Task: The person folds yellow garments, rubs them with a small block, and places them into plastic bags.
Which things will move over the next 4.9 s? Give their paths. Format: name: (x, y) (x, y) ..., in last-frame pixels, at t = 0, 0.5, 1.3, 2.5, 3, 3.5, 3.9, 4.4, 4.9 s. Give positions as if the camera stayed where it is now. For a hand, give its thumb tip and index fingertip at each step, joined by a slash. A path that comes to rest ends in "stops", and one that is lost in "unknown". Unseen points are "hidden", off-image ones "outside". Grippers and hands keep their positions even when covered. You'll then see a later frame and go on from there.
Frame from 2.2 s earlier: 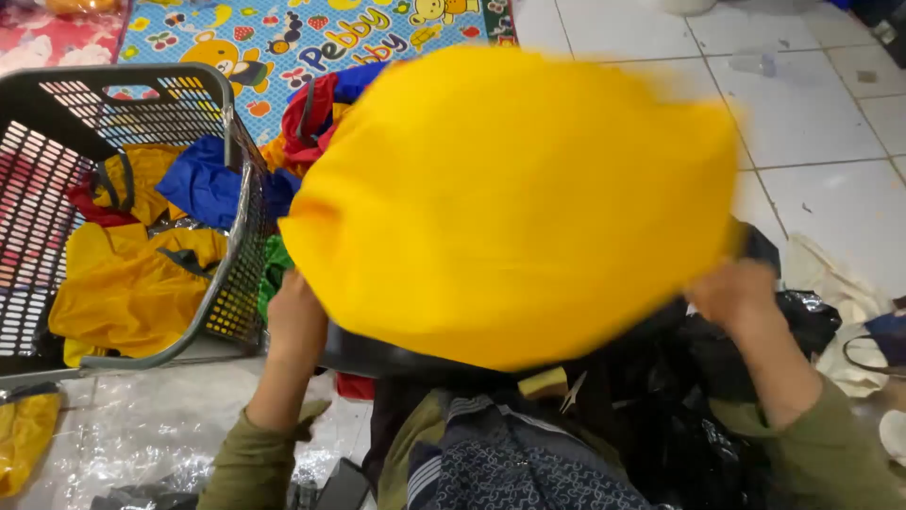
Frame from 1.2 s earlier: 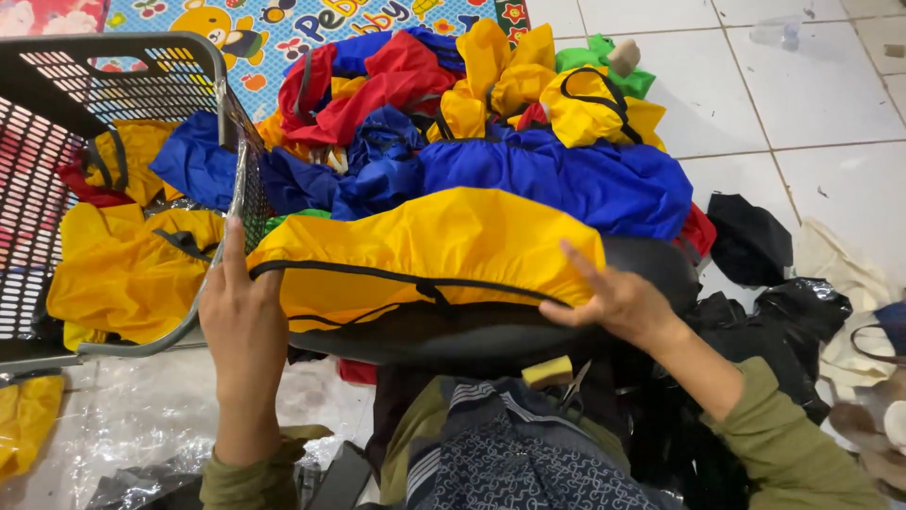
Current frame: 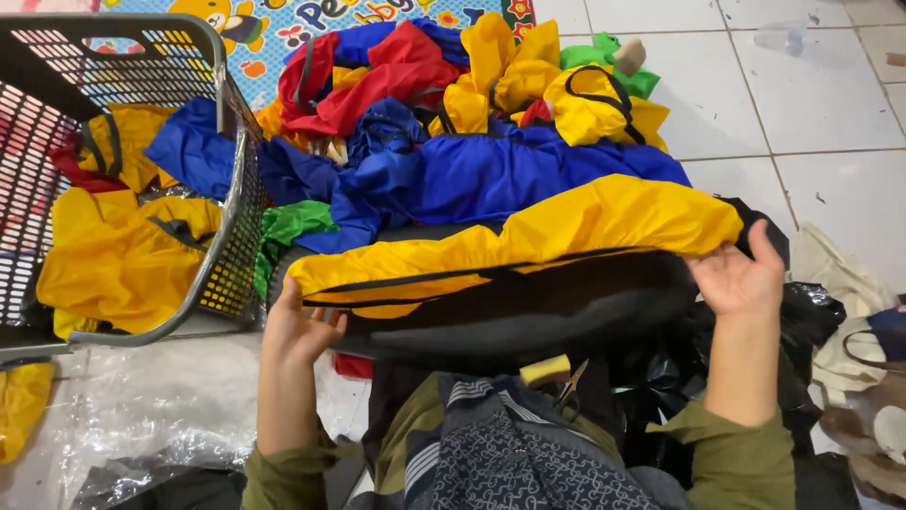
yellow fabric cover with black elastic trim: (517, 244) (496, 304) (475, 306) (475, 341) (467, 342) (473, 321) (477, 319) (478, 313) (483, 313)
left hand: (283, 278)/(307, 276) (247, 316)/(278, 307) (246, 317)/(244, 313) (253, 326)/(243, 302) (236, 319)/(239, 311) (246, 331)/(248, 323) (242, 346)/(242, 338) (249, 314)/(248, 305) (258, 297)/(262, 305)
right hand: (765, 222)/(712, 215) (747, 287)/(733, 287) (677, 293)/(678, 296) (707, 288)/(697, 288) (518, 286)/(509, 289) (484, 252)/(486, 247) (482, 241)/(484, 240) (480, 238)/(486, 237) (483, 239)/(495, 235)

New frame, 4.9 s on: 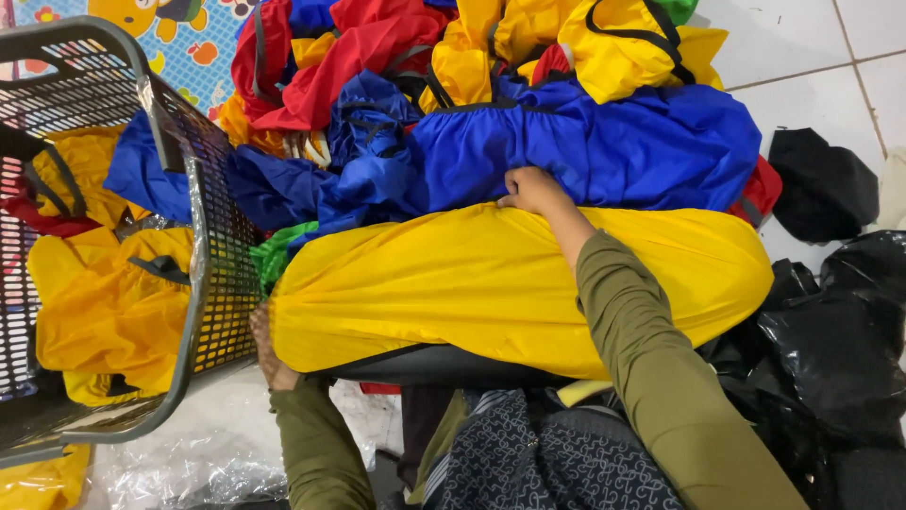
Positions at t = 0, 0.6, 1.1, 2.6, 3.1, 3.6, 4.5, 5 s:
yellow fabric cover with black elastic trim: (510, 290) (506, 296) (516, 303) (532, 300) (515, 304) stops
small pale yellow block: (583, 391) (583, 391) (583, 391) (536, 366) (557, 317) (693, 267) (596, 203) (484, 255)
left hand: (266, 307)/(272, 315) (302, 380)/(296, 378) (454, 362)/(450, 352) (518, 275)/(503, 231) (530, 354)/(520, 305) (525, 383)/(500, 338) (497, 388)/(496, 366) (466, 368)/(396, 347)
right hand: (501, 201)/(515, 195) (533, 217)/(535, 205) (575, 391)/(570, 387) (541, 361)/(548, 339) (574, 324)/(587, 306) (675, 297)/(694, 285) (592, 219)/(588, 207) (495, 260)/(491, 253)

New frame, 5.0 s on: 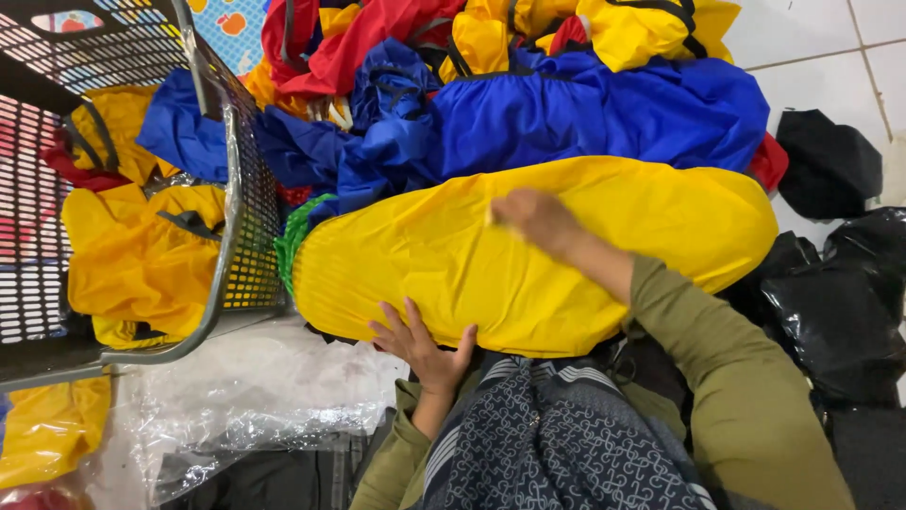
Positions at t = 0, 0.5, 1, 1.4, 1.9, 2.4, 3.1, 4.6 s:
yellow fabric cover with black elastic trim: (527, 262) (535, 247) (547, 251) (539, 252) (534, 244) (520, 260) (507, 261) (507, 266)
small pale yellow block: (494, 214) (421, 234) (379, 223) (307, 287) (462, 264) (518, 317) (716, 254) (567, 251)
left hand: (475, 320)/(409, 297) (475, 326)/(420, 298) (470, 328)/(418, 301) (464, 330)/(413, 308) (460, 327)/(410, 300) (454, 334)/(409, 306) (488, 347)/(482, 320) (483, 345)/(480, 324)
right hand: (505, 219)/(500, 213) (432, 239)/(428, 235) (382, 232)/(383, 224) (324, 294)/(318, 287) (471, 264)/(466, 260) (528, 312)/(534, 312) (703, 269)/(718, 261) (585, 260)/(581, 252)

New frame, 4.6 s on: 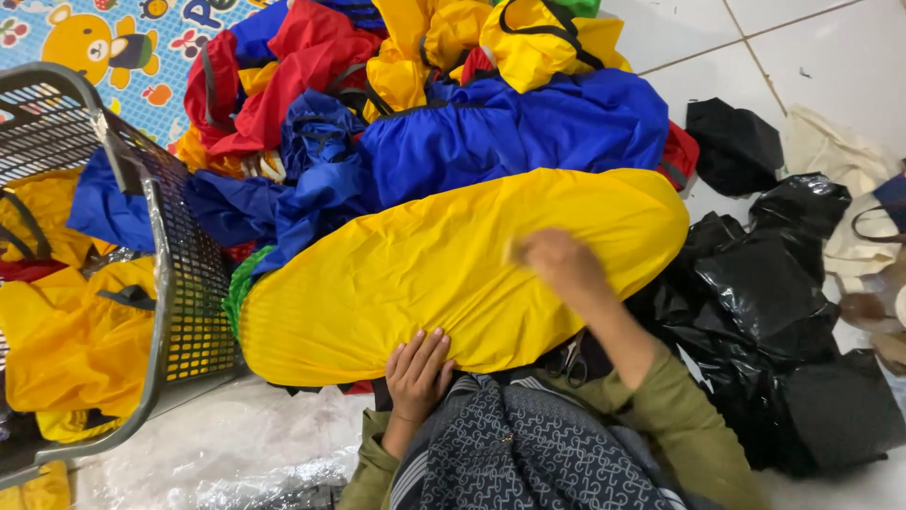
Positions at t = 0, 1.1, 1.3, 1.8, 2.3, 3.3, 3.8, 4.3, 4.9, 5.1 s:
small pale yellow block: (517, 252) (473, 183) (430, 225) (373, 246) (336, 281) (352, 339) (419, 330) (489, 265) (535, 282) (581, 280)
left hand: (452, 355)/(445, 335) (416, 354)/(358, 341) (415, 355)/(360, 340) (406, 355)/(354, 344) (406, 351)/(351, 345) (405, 349)/(388, 335) (402, 353)/(385, 337) (399, 356)/(383, 341) (397, 357)/(384, 349) (471, 366)/(480, 352)
right hand: (534, 258)/(529, 251) (476, 205)/(471, 204) (444, 240)/(443, 234) (388, 253)/(389, 251) (349, 283)/(343, 277) (368, 321)/(369, 316) (450, 309)/(411, 312) (512, 279)/(491, 269) (539, 303)/(538, 295) (587, 294)/(586, 288)

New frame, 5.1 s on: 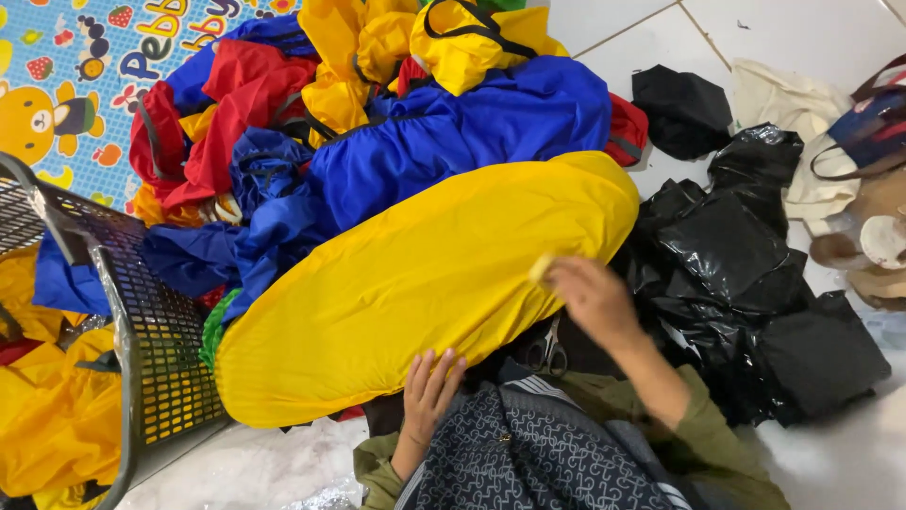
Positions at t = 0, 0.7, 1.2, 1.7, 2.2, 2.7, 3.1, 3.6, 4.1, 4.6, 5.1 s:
small pale yellow block: (544, 269) (641, 227) (611, 186) (505, 207) (446, 238) (452, 210) (461, 171) (412, 195) (355, 236) (337, 255) (472, 212)
left hand: (457, 372)/(462, 356) (492, 358)/(488, 356) (494, 368)/(494, 359) (497, 365)/(495, 358) (484, 373)/(478, 349) (439, 371)/(434, 365) (444, 374)/(434, 372) (437, 376)/(425, 371) (426, 371)/(424, 375) (421, 373)/(418, 380) (423, 373)/(418, 381)
right hand: (551, 282)/(549, 276) (631, 246)/(635, 242) (602, 214)/(601, 208) (522, 230)/(520, 228) (470, 249)/(466, 237) (465, 232)/(465, 217) (464, 193)/(459, 182) (420, 216)/(419, 212) (362, 254)/(360, 248) (348, 272)/(347, 269) (485, 233)/(473, 228)

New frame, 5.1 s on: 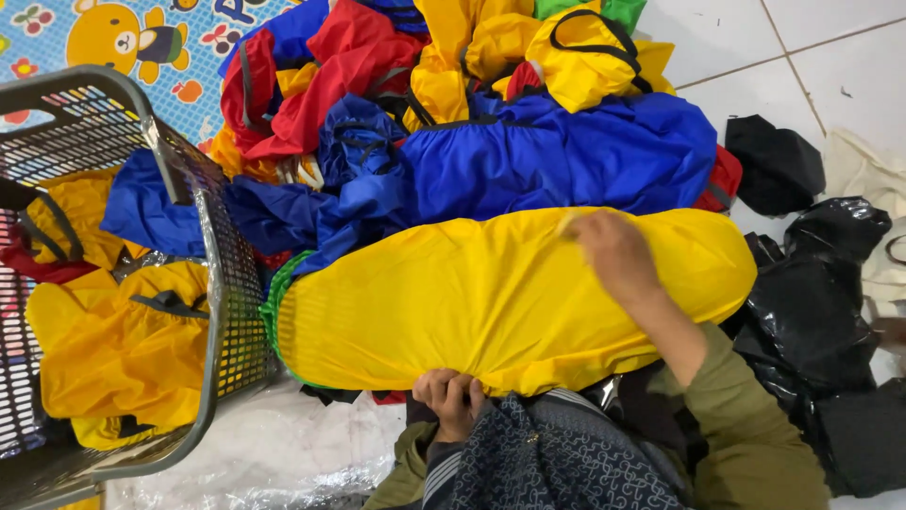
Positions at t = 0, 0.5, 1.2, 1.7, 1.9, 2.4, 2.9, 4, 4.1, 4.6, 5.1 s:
yellow fabric cover with black elastic trim: (510, 300) (512, 292) (510, 297) (486, 280) (481, 277) (499, 286) (507, 282) (478, 276) (476, 278) (450, 278) (415, 317)
small pale yellow block: (568, 227) (638, 235) (784, 203) (694, 269) (693, 281) (709, 305) (744, 277) hidden hidden (662, 256) (653, 296)
left hand: (478, 376)/(470, 382) (480, 359)/(474, 364) (398, 376)/(388, 371) (290, 347)/(286, 359) (258, 365)/(293, 352) (275, 330)/(313, 329) (328, 329)/(295, 332) (342, 327)/(324, 320) (335, 326)/(331, 327) (234, 359)/(240, 355) (161, 447)/(165, 429)
right hand: (577, 251)/(565, 243) (651, 257)/(644, 255) (797, 223)/(812, 189) (691, 235)/(709, 232) (693, 237)/(683, 255) (737, 263)/(703, 271) (746, 234)/(734, 240) (654, 262)/(671, 227) (645, 265)/(656, 224) (665, 228)/(662, 223) (643, 269)/(638, 264)

